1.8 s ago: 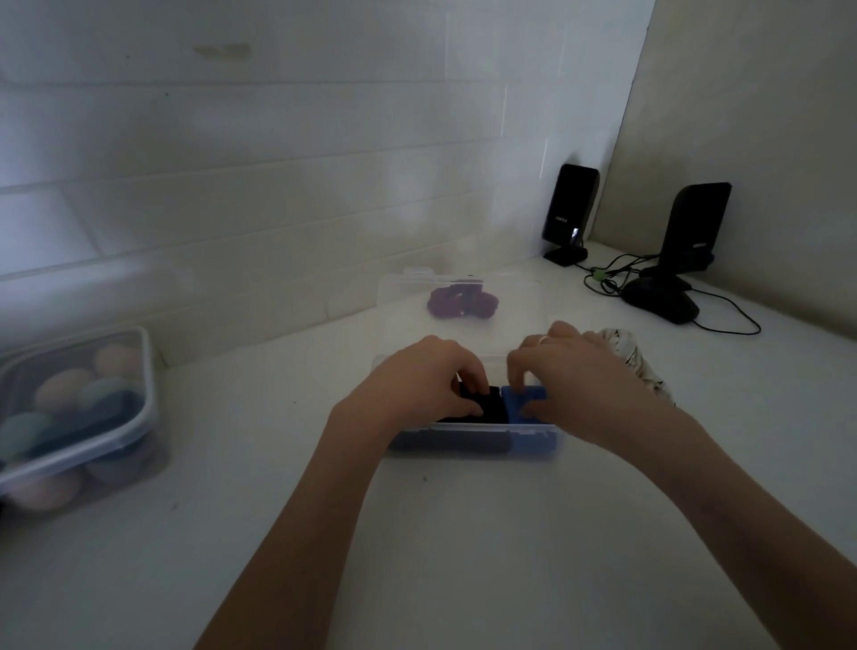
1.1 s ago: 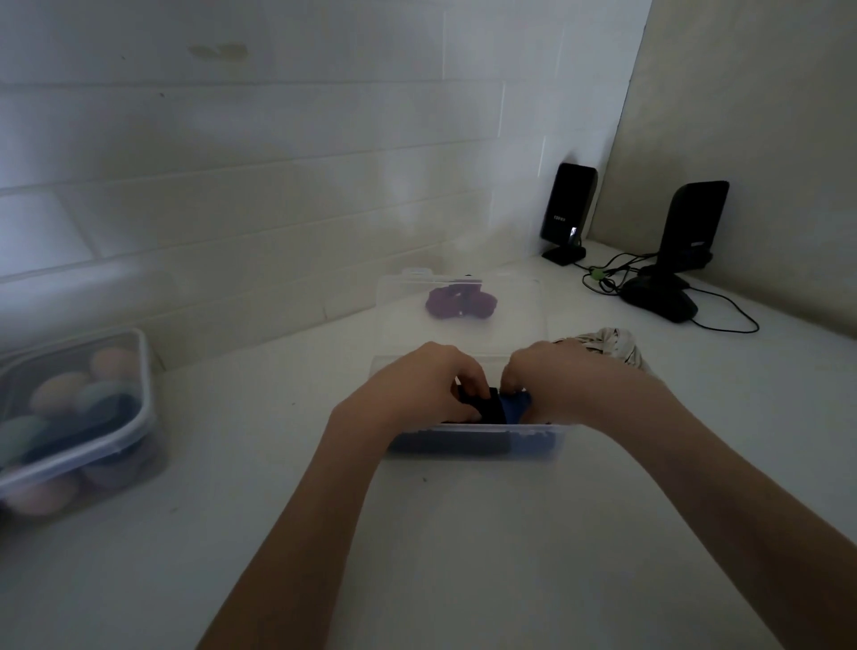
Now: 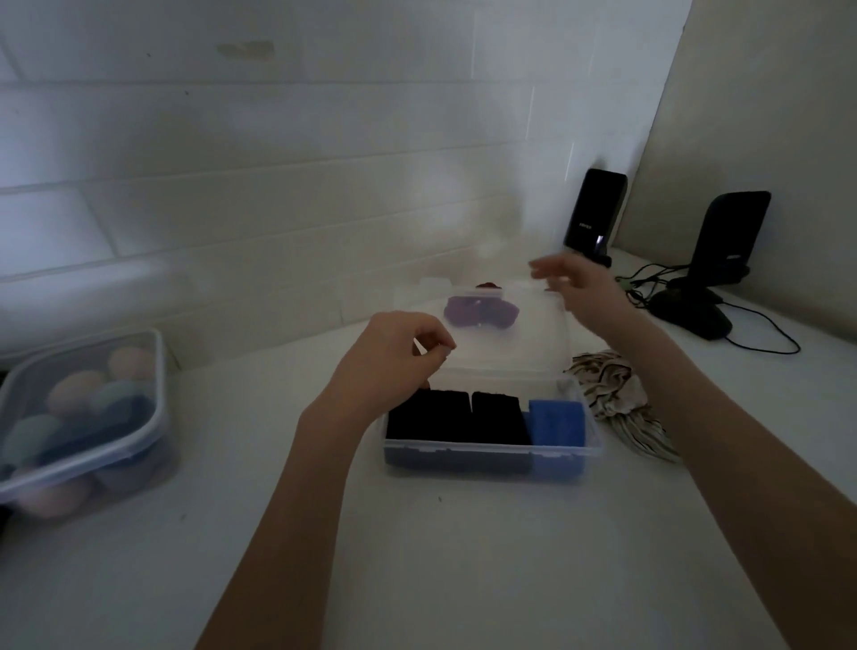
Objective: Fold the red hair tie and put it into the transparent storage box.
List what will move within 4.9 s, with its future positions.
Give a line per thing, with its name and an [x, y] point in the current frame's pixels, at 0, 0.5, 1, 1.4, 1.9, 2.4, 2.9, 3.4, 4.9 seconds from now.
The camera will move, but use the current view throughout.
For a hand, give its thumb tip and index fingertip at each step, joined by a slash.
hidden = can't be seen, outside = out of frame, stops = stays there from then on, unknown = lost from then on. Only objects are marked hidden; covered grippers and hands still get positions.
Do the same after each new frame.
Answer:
red hair tie: [481, 310] [476, 307] [592, 271] [521, 330] [472, 306] [477, 296] [466, 313] [475, 338] [454, 433]
left hand: [444, 345]/[455, 347] [444, 346]/[453, 348] [450, 349]/[460, 354] [488, 331]/[492, 311] [439, 286]/[463, 269] [466, 312]/[467, 272] [463, 315]/[472, 289] [450, 346]/[444, 280] [442, 459]/[422, 417]
right hand: [550, 284]/[530, 265] [509, 337]/[497, 322] [603, 242]/[615, 243] [502, 277]/[513, 274] [463, 311]/[460, 282] [476, 305]/[460, 275] [467, 301]/[460, 262] [480, 317]/[488, 297] [437, 456]/[445, 401]

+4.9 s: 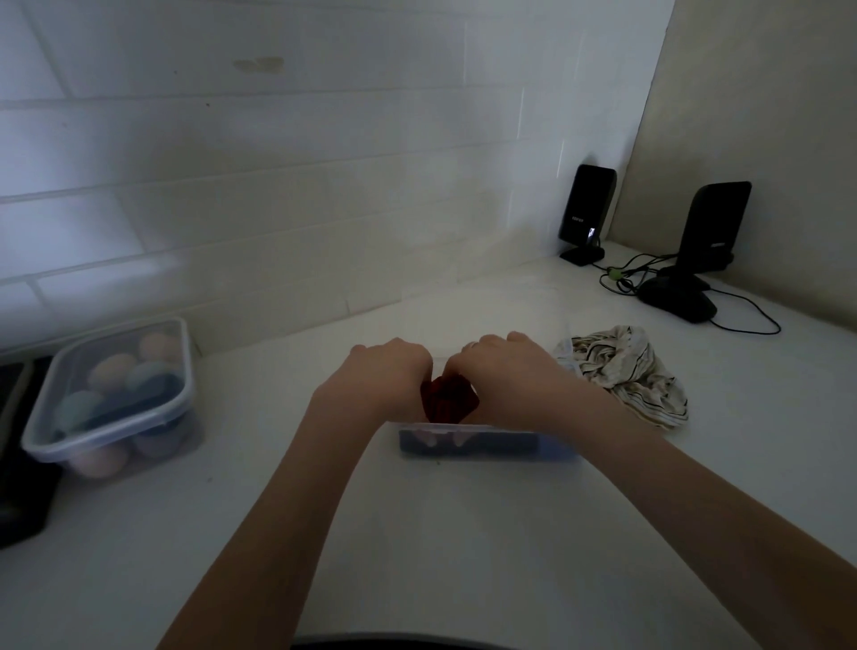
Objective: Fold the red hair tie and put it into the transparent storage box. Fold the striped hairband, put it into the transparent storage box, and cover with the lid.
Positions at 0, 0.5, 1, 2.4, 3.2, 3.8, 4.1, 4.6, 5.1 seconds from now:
red hair tie: [449, 398] [449, 401] [448, 392] [482, 396] stops
striped hairband: [632, 374] [632, 374] [632, 374] [646, 320] [601, 264] [584, 281] [597, 287] [600, 285] [638, 294]
left hand: [440, 428]/[423, 392] [445, 428]/[424, 392] [412, 392]/[420, 365] [539, 336]/[550, 305] [561, 258]/[577, 254] [478, 247]/[498, 218] [584, 298]/[549, 218] [563, 298]/[567, 268] [585, 328]/[598, 289]
right hand: [435, 423]/[443, 376] [458, 404]/[485, 391] [526, 325]/[535, 334] [648, 293]/[649, 281] [643, 293]/[627, 282] [604, 322]/[575, 306] [585, 336]/[580, 343] [598, 309]/[601, 293] [604, 306]/[606, 300]

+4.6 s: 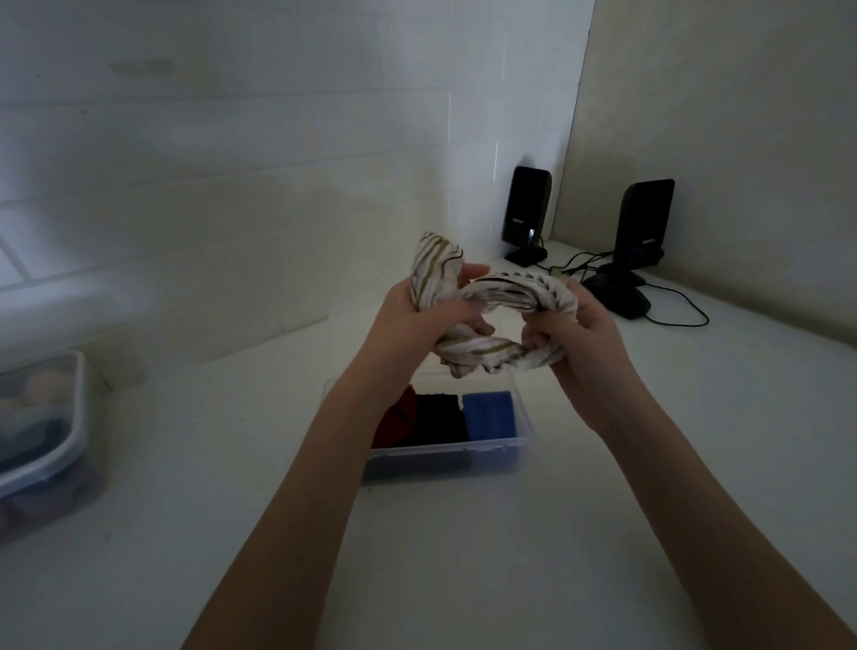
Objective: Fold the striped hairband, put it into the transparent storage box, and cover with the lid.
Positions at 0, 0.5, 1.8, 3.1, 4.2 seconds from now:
striped hairband: [482, 306] [502, 320] [464, 401] [458, 422] [457, 427]
left hand: [484, 308]/[487, 277] [502, 341]/[515, 299] [449, 428]/[444, 394] [420, 417]/[439, 395] [427, 423]/[427, 408]
right hand: [522, 318]/[522, 301] [524, 315]/[524, 310] [482, 416]/[473, 378] [497, 435]/[464, 388] [514, 398]/[511, 401]

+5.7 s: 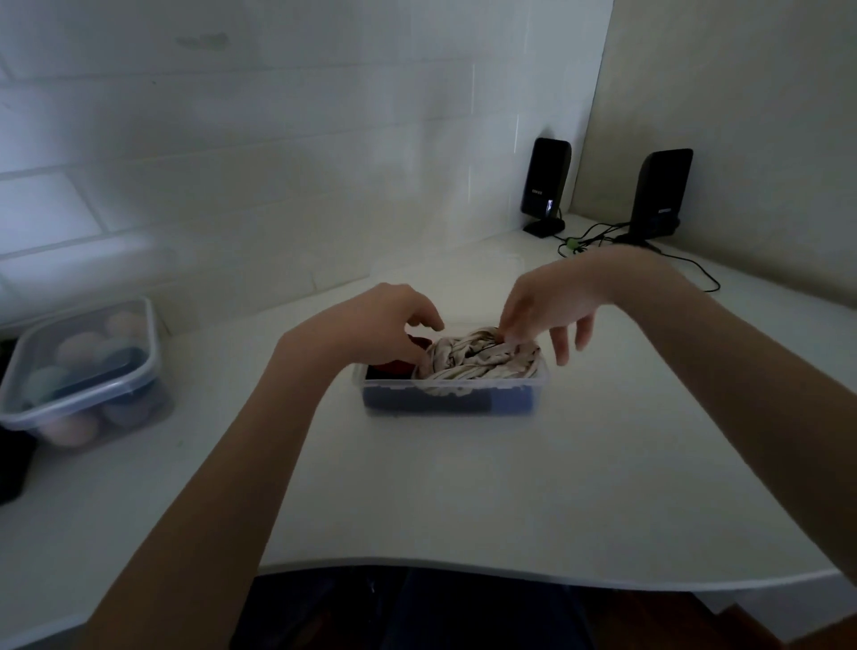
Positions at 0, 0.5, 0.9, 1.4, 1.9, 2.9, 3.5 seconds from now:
transparent storage box with hinged lid: [450, 382] [450, 382] [447, 371] [447, 372] [444, 373] [440, 349] [297, 322]
left hand: [431, 353]/[443, 321] [372, 314]/[363, 297] [379, 329]/[385, 299] [392, 342]/[387, 341] [412, 393]/[393, 334] [452, 375]/[429, 311] [309, 344]/[290, 320]
right hand: [507, 344]/[499, 342] [520, 336]/[506, 320] [513, 308]/[506, 286] [513, 325]/[503, 328] [508, 345]/[498, 321] [459, 370]/[464, 309] [325, 341]/[319, 306]

